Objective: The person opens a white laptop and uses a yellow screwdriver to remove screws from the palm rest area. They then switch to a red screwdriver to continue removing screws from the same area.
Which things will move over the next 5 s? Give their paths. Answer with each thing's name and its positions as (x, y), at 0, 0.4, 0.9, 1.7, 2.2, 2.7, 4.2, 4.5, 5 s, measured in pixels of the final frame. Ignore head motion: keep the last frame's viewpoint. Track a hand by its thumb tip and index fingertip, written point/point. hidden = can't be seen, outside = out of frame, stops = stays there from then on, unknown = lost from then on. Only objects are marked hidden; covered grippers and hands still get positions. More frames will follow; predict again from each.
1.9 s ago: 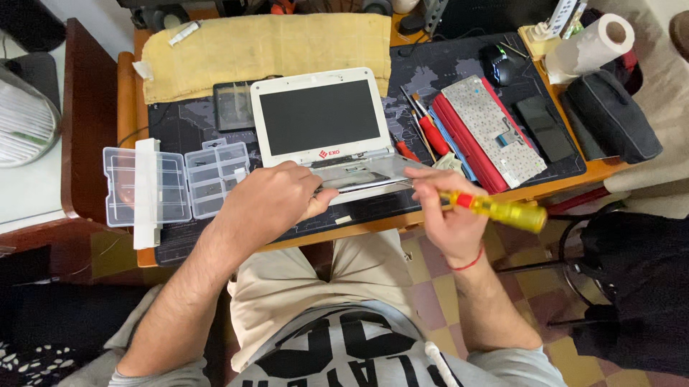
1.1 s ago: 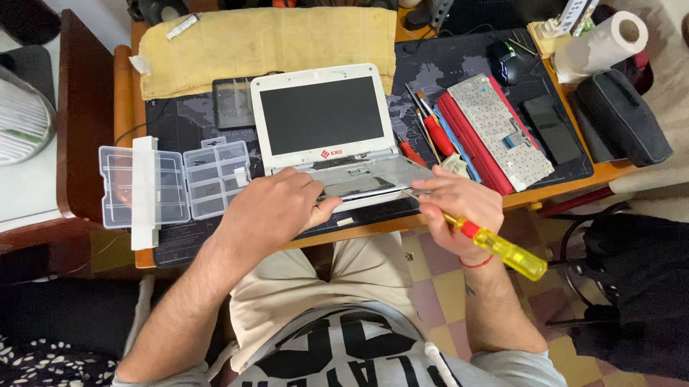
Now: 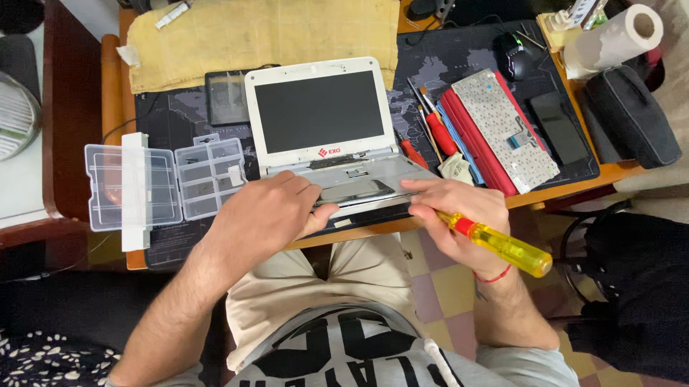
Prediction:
white laptop: (327, 144) (329, 145) (327, 145) (327, 141) (327, 142) (326, 141) (330, 151) (329, 154) (322, 125)
yellow screwdriver: (486, 236) (483, 253) (473, 266) (469, 265) (471, 265) (486, 245) (442, 242) (439, 261) (416, 227)
left hand: (334, 208)/(307, 205) (335, 212)/(311, 202) (334, 209)/(311, 201) (330, 212)/(313, 197) (330, 211)/(318, 193) (328, 214)/(317, 194) (331, 254)/(322, 206) (325, 266)/(318, 224) (316, 234)/(312, 195)
right hand: (411, 206)/(416, 215) (404, 209)/(408, 210) (415, 237)/(412, 212) (408, 242)/(406, 218) (410, 243)/(408, 221) (427, 229)/(417, 219) (406, 226)/(415, 223) (405, 241)/(411, 243) (387, 215)/(391, 214)

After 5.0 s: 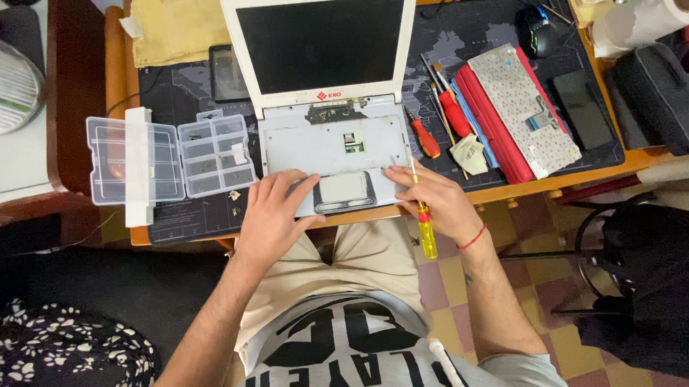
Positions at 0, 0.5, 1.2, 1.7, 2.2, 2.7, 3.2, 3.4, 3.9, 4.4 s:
yellow screwdriver: (423, 213) (499, 154) (416, 112) stops
red screwdriver with yellow accents: (423, 135) (423, 135) (424, 141) (414, 155) (419, 149) (406, 150) (401, 153) (404, 149) (406, 147) (395, 127)
left hand: (320, 219)/(316, 178) (326, 213)/(315, 170) (328, 206)/(315, 169) (335, 174)/(340, 169) (363, 167)/(361, 166) (350, 156)/(348, 155) (319, 171)/(320, 162) (318, 174)/(317, 161) (317, 174)/(316, 163) (315, 186)/(299, 164)
right hand: (393, 201)/(398, 200) (451, 143)/(432, 149) (419, 125)/(432, 122) (407, 160)/(410, 139) (418, 147)/(423, 137) (403, 144)/(413, 141) (385, 156)/(397, 144) (389, 151)/(402, 140) (392, 149)/(401, 141) (399, 121)/(387, 132)

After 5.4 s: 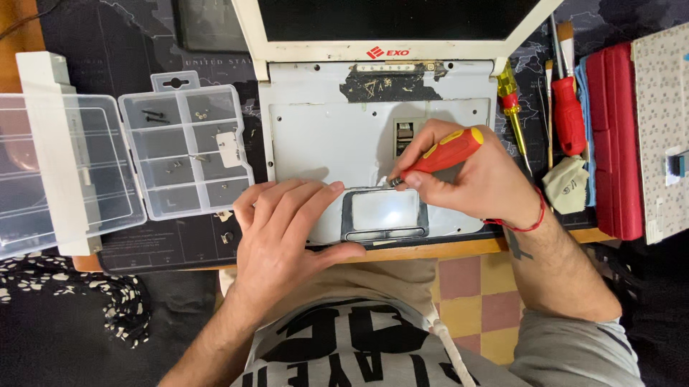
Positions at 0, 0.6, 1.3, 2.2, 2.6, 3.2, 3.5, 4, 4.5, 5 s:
red screwdriver with yellow accents: (438, 155) (435, 156) (449, 181) (451, 190) (469, 184) (491, 251) (482, 265) (477, 287) (459, 289) (495, 263)
right hand: (402, 176)/(402, 173) (399, 178)/(393, 178) (412, 197)/(414, 183) (412, 209)/(416, 190) (425, 200)/(428, 185) (452, 260)/(457, 244) (451, 268)/(452, 256) (448, 280)/(443, 268) (435, 266)/(437, 269) (456, 270)/(476, 253)

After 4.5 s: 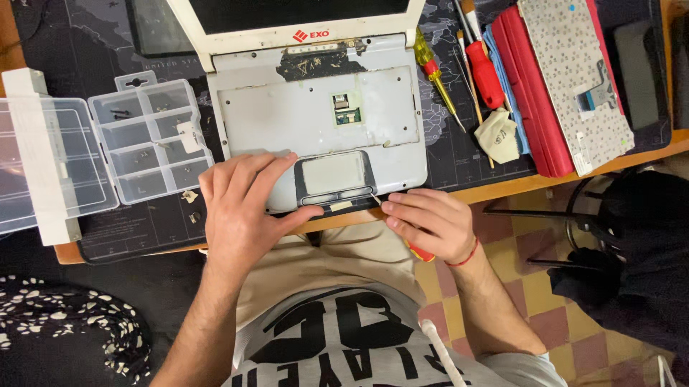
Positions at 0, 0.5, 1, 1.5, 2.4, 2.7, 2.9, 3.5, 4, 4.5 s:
red screwdriver with yellow accents: (410, 236) (433, 203) (422, 208) (389, 190) (435, 204) (428, 187) (410, 194) (429, 164) (406, 191) (420, 162)
right hand: (386, 220)/(388, 221) (402, 217)/(415, 197) (392, 218)/(397, 204) (381, 199)/(385, 189) (407, 202)/(427, 194) (395, 189)/(407, 183) (379, 199)/(395, 188) (402, 169)/(417, 170) (376, 200)/(392, 187) (387, 175)/(400, 171)

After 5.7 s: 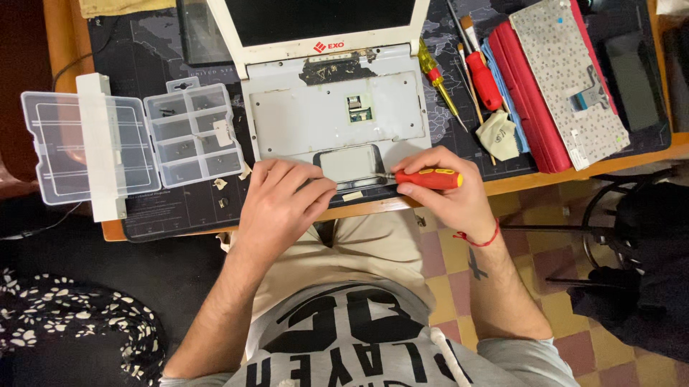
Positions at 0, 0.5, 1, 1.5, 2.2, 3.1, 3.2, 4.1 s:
red screwdriver with yellow accents: (423, 178) (438, 193) (441, 179) (437, 168) (433, 177) stops
left hand: (327, 181)/(328, 189) (339, 185)/(344, 182) (360, 182)/(361, 155) (358, 185)/(357, 152) (340, 195)/(339, 147) stops
right hand: (395, 189)/(406, 173) (407, 201)/(416, 193) (412, 189)/(416, 168) (412, 169)/(414, 162) (405, 178)/(404, 173) stops

